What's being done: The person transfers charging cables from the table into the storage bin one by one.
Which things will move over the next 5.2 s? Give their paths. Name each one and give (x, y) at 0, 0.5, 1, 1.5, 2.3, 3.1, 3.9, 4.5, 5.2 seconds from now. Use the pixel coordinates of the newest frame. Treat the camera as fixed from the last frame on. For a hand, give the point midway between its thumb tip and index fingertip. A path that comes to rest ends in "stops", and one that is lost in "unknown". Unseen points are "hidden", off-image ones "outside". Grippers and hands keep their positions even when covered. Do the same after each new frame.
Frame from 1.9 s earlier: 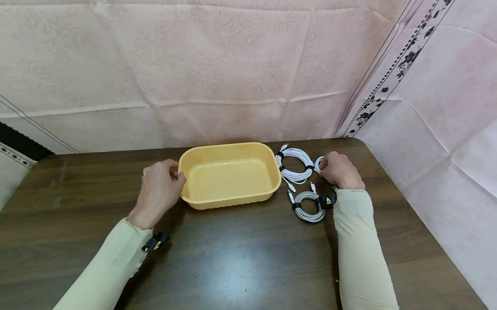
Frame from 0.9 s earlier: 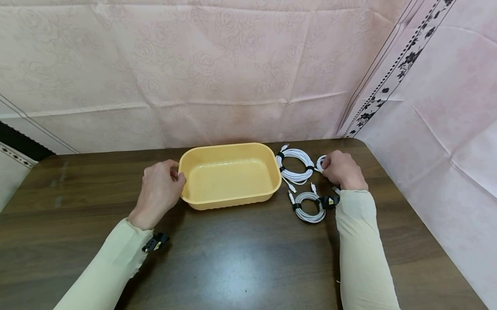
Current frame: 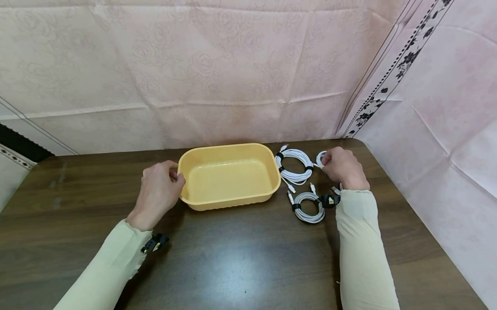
small coiled white charging cable: (327, 162) (324, 159) (322, 158) (320, 158) (316, 156) (312, 154) (310, 154) (308, 152) (306, 150)
right hand: (324, 167) (320, 165) (318, 163) (316, 162) (312, 161) (308, 159) (307, 159) (305, 158) (303, 158)

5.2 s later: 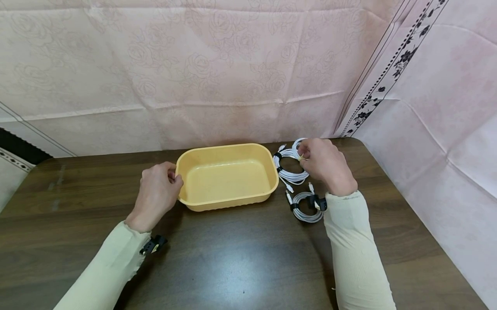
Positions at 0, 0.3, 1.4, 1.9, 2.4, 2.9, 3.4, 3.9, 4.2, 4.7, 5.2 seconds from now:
small coiled white charging cable: (304, 150) (301, 150) (294, 149) (290, 150) (285, 152) (281, 154) (276, 154) (271, 157) (269, 158) (264, 160) (260, 162)
right hand: (300, 158) (298, 158) (292, 158) (289, 161) (283, 162) (279, 163) (275, 164) (271, 167) (271, 169) (270, 173) (262, 174)

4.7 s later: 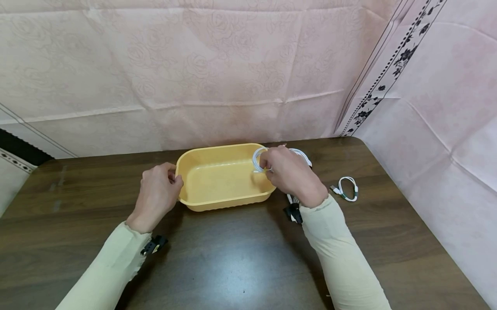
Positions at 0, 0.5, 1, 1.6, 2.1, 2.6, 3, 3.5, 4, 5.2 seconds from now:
small coiled white charging cable: (264, 160) (259, 162) (255, 164) (252, 168) (251, 174) (250, 178) (250, 181) (250, 183) stops
right hand: (269, 173) (262, 174) (261, 178) (260, 182) (258, 185) (256, 188) (257, 189) (259, 190) (261, 188) (259, 192)

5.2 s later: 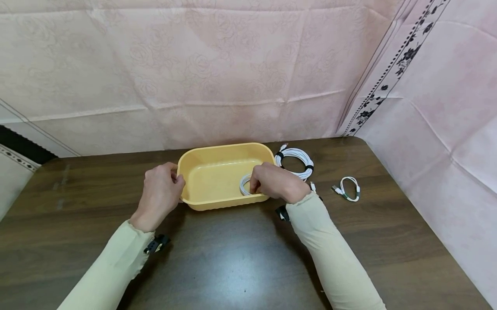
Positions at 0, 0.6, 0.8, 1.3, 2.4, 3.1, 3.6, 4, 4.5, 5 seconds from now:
right hand: (261, 192) (261, 192) (260, 191) (255, 191) (265, 178) (273, 176) (277, 176) (282, 176) (290, 172) (297, 173)

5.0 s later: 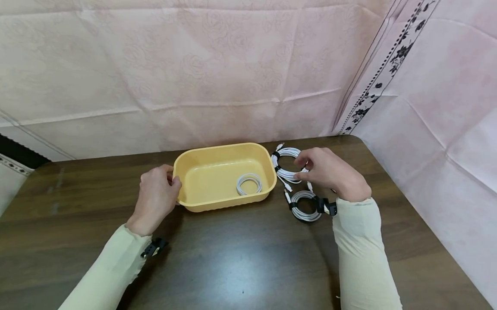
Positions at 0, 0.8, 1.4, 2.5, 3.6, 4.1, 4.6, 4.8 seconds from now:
right hand: (293, 172) (297, 173) (306, 175) (314, 175) (320, 178) (322, 181) stops

